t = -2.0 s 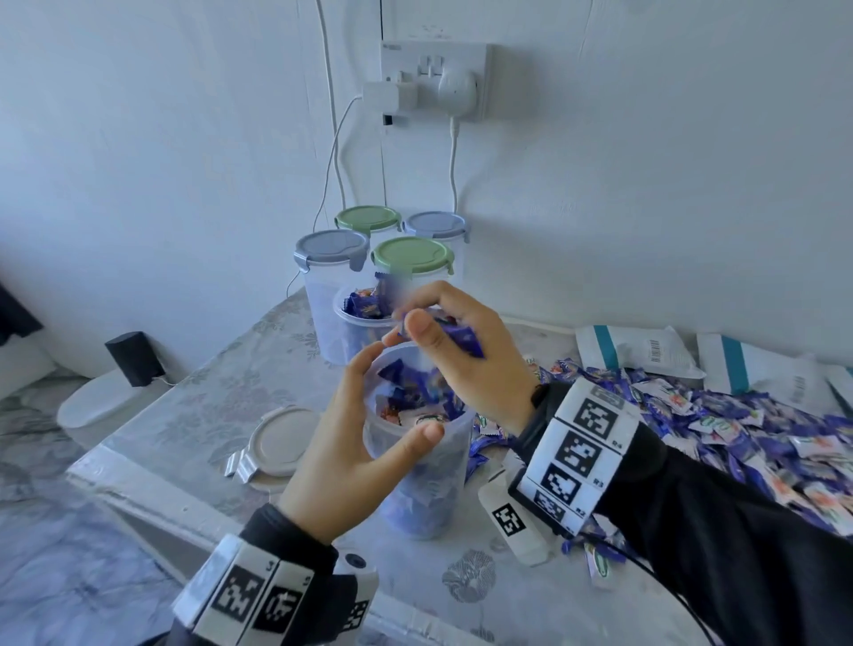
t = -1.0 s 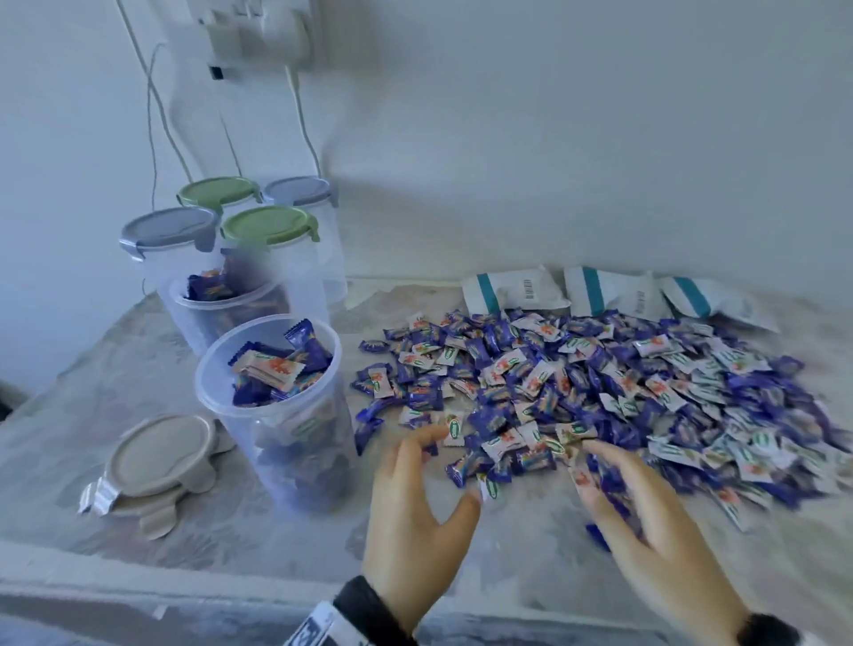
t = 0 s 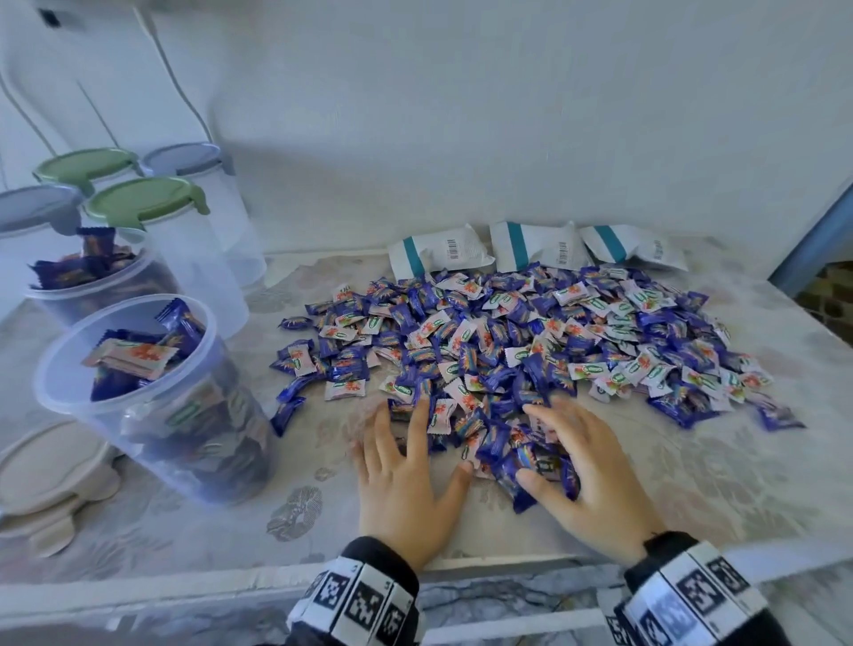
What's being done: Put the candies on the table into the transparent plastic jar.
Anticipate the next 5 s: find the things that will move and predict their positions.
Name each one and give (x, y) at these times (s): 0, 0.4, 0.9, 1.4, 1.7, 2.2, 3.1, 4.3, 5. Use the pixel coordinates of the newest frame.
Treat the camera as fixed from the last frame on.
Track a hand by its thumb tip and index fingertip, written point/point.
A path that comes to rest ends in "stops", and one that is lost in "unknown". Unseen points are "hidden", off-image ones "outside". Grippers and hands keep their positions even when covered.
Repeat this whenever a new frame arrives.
clear plastic jar with candies: (167, 404) (167, 404) (167, 404) (167, 404) (167, 404) (167, 404) (148, 417) (163, 416) (96, 415)
handful of wrapped candies: hidden (441, 453) (444, 454) (424, 443) (327, 400) (109, 323) hidden hidden hidden
handful of wrapped candies: hidden (514, 466) (517, 456) (568, 439) (540, 392) (411, 330) (86, 249) hidden hidden
left hand: (467, 455)/(419, 387) (467, 469)/(448, 444) (473, 475)/(453, 447) (427, 456)/(435, 439) (336, 417)/(342, 392) (94, 314)/(123, 286) (118, 382)/(38, 292) (109, 415)/(47, 309) (27, 441)/outside
right hand: (521, 470)/(521, 403) (493, 469)/(481, 427) (509, 464)/(494, 432) (543, 426)/(541, 422) (518, 392)/(512, 402) (377, 329)/(381, 338) (60, 251)/(56, 269) (49, 316)/(35, 307) (156, 274)/(124, 244)

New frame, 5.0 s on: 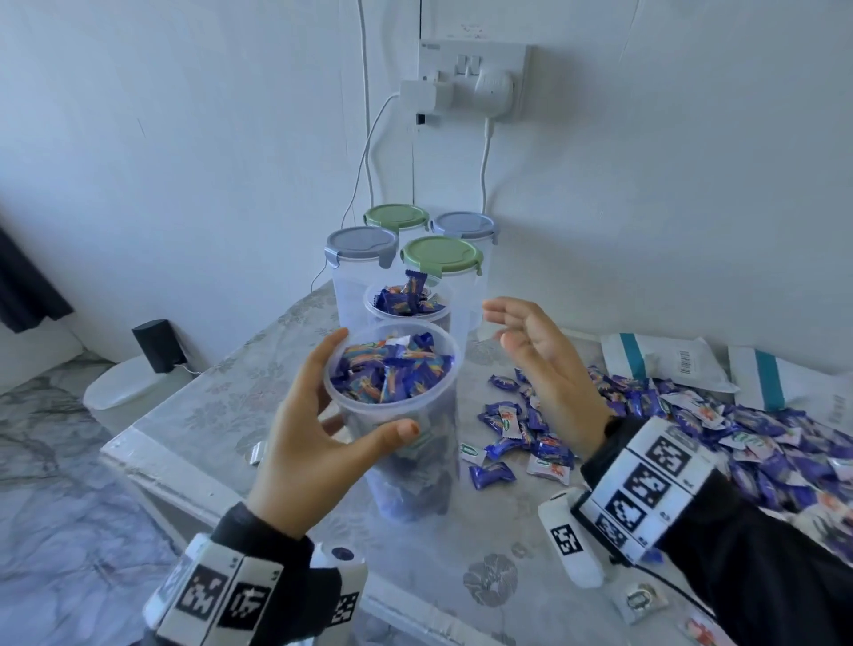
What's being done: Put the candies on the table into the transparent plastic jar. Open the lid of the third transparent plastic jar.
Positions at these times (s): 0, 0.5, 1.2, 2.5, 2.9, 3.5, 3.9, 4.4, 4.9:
clear plastic jar with candies: (400, 424) (292, 313) (327, 329) (339, 336) (343, 339) (330, 331) stops
clear plastic jar: (456, 293) (456, 293) (456, 293) (447, 289) (466, 291) (509, 409) (578, 564) (582, 582) (579, 581)
green clip lid: (441, 253) (441, 253) (441, 253) (435, 251) (450, 239) (506, 296) (599, 468) (634, 510) (632, 513)
left hand: (410, 443)/(355, 332) (292, 305)/(253, 233) (303, 318)/(300, 252) (296, 318)/(310, 253) (302, 321)/(315, 255) (356, 313)/(362, 294) (560, 465)/(580, 384) (596, 532)/(607, 459) (613, 548)/(575, 470)
right hand: (501, 336)/(480, 305) (410, 367)/(436, 288) (361, 357)/(439, 284) (421, 260)/(437, 225) (436, 256)/(456, 220) (494, 322)/(517, 282) (605, 549)/(602, 429) (714, 504)/(680, 473) (706, 498)/(682, 495)

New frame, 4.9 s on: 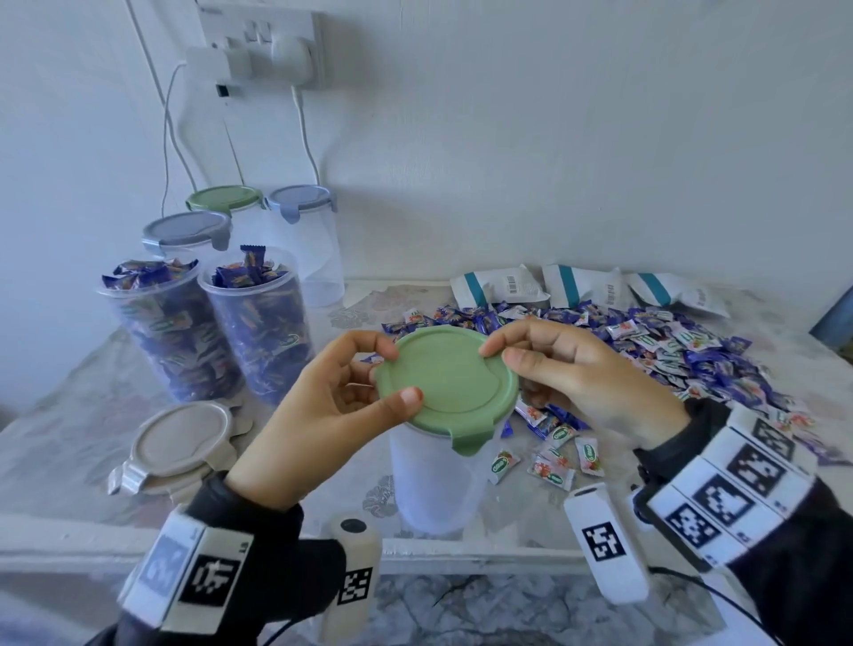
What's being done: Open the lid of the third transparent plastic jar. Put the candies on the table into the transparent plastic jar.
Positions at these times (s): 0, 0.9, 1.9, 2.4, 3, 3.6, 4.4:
clear plastic jar: (443, 459) (444, 464) (450, 466) (450, 440) (450, 439) (322, 398) (291, 368)
green clip lid: (445, 378) (448, 375) (456, 358) (253, 430) (209, 441) stops
left hand: (429, 402)/(403, 363) (423, 375)/(420, 332) (491, 429)/(442, 303) (292, 461)/(220, 407) (372, 443)/(330, 358) (318, 426)/(261, 345) (290, 369)/(266, 313)
right hand: (499, 356)/(481, 357) (518, 320)/(491, 315) (515, 339)/(500, 316) (500, 420)/(475, 349) (500, 429)/(486, 335) (328, 357)/(339, 309) (379, 330)/(378, 308)

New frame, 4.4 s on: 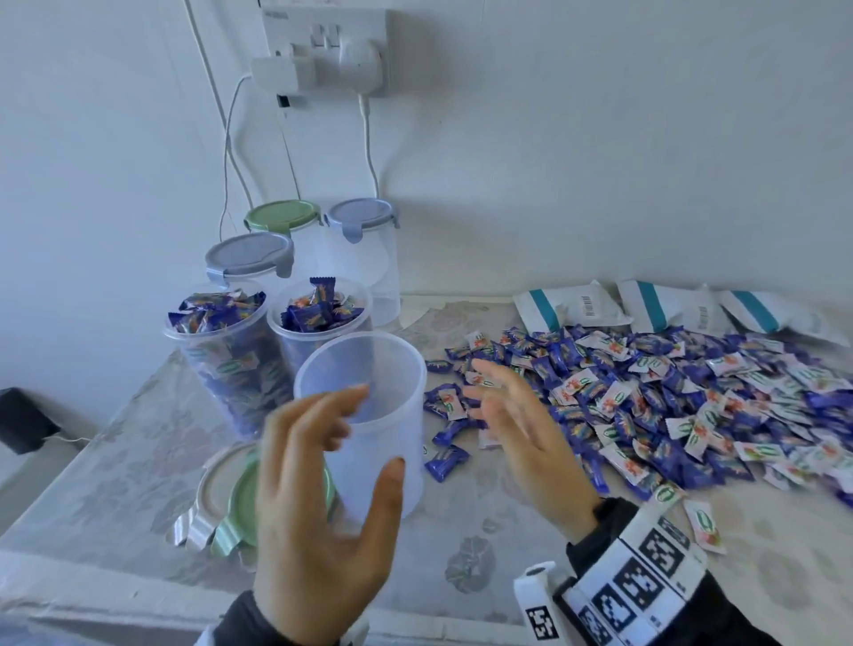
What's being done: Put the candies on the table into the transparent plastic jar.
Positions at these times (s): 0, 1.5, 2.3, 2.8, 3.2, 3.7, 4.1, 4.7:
clear plastic jar: (371, 424) (371, 424) (371, 424) (371, 424) (371, 424) (366, 431) (359, 439) (354, 445)
handful of wrapped candies: hidden (565, 391) (497, 253) (379, 315) hidden hidden hidden hidden
handful of wrapped candies: hidden (651, 383) (596, 348) (542, 348) (525, 306) (370, 314) (355, 321) (363, 354)
left hand: (394, 460)/(366, 389) (588, 402)/(557, 396) (506, 232)/(503, 256) (382, 305)/(375, 323) (365, 366)/(378, 320) (380, 425)/(330, 327) (376, 427)/(322, 333) (372, 429)/(325, 332)
right hand: (482, 395)/(471, 360) (634, 396)/(625, 375) (566, 351)/(572, 355) (510, 351)/(513, 353) (485, 310)/(487, 318) (321, 328)/(321, 327) (286, 338)/(302, 332) (327, 327)/(323, 329)

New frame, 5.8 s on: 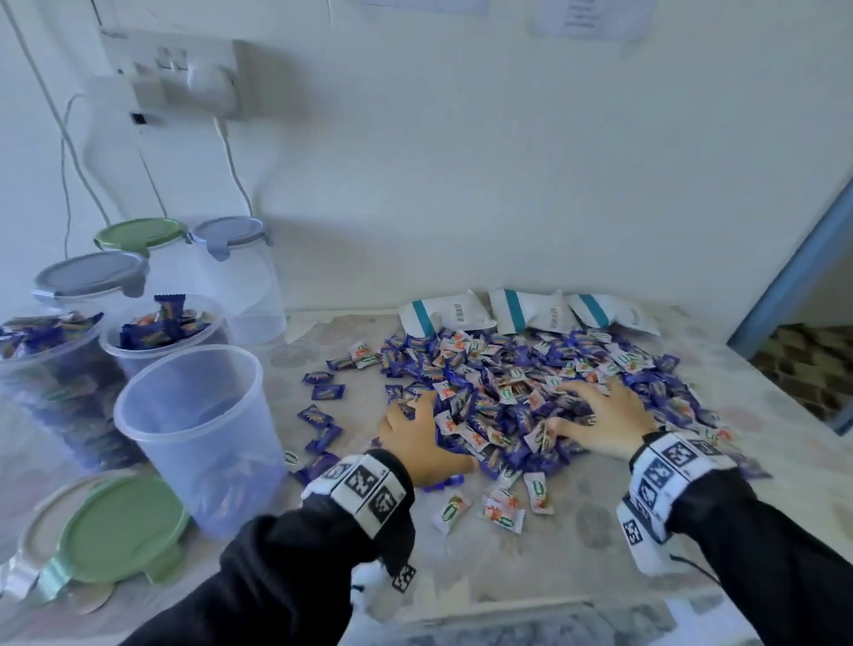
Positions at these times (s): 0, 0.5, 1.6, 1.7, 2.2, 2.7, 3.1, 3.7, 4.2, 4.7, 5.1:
handful of wrapped candies: hidden hidden (294, 295) (232, 291) hidden hidden hidden hidden hidden hidden hidden
handful of wrapped candies: hidden (529, 422) (469, 341) (454, 337) (352, 298) (193, 328) (200, 305) hidden hidden hidden hidden
left hand: (476, 460)/(431, 388) (496, 489)/(475, 397) (317, 288)/(322, 297) (259, 285)/(264, 292) (227, 385)/(232, 389) (220, 409)/(129, 352) (212, 428)/(136, 360) (212, 421)/(140, 349) (361, 497)/(340, 454) (401, 481)/(350, 443) (487, 499)/(421, 440)
right hand: (546, 419)/(559, 384) (508, 459)/(503, 400) (448, 349)/(452, 328) (426, 349)/(432, 327) (318, 306)/(330, 308) (143, 367)/(147, 336) (123, 278)/(155, 308) (175, 324)/(142, 352) (465, 462)/(458, 426) (571, 482)/(576, 436) (532, 504)/(514, 455)

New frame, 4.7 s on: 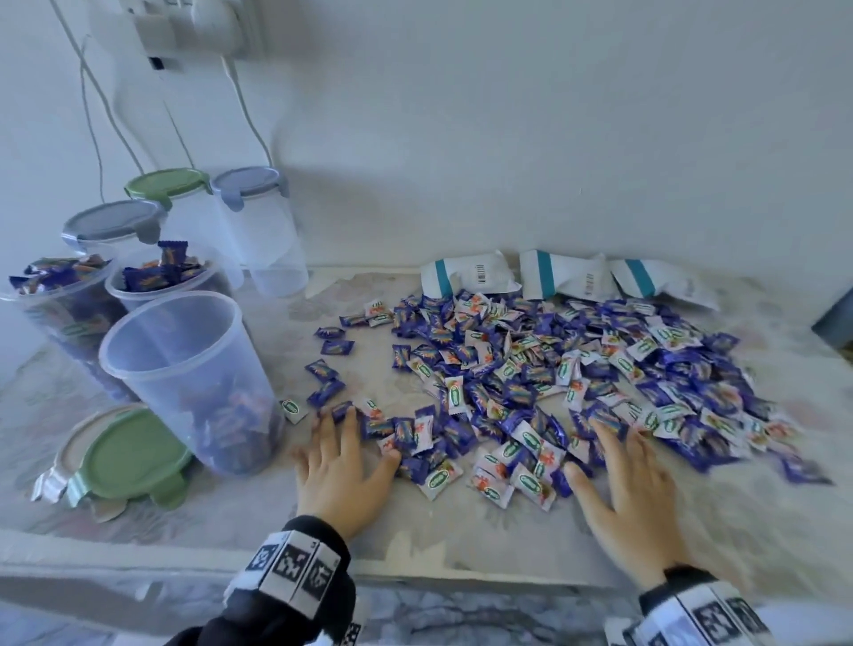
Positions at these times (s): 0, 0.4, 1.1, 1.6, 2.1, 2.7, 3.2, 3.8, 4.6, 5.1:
clear plastic jar: (200, 382) (200, 382) (200, 382) (200, 382) (200, 382) (200, 382) (200, 382) (170, 391) stops
handful of wrapped candies: hidden (430, 450) (439, 451) (424, 455) (368, 441) (137, 267) (160, 315) hidden hidden hidden
handful of wrapped candies: hidden (532, 475) (509, 469) (520, 462) (541, 425) (415, 406) (357, 331) (166, 222) (167, 234) (143, 284)
left hand: (391, 441)/(346, 398) (470, 469)/(416, 402) (471, 476)/(459, 435) (452, 488)/(444, 453) (387, 447)/(394, 442) (152, 267)/(171, 257) (168, 313)/(188, 317) (149, 347)/(115, 287) (151, 363)/(125, 302) (149, 364)/(122, 302)
right hand: (569, 462)/(588, 414) (518, 481)/(513, 428) (478, 479)/(482, 429) (508, 461)/(507, 450) (532, 428)/(538, 405) (404, 412)/(413, 383) (349, 324)/(350, 312) (158, 192)/(146, 206) (155, 241)/(162, 237) (146, 285)/(144, 259)

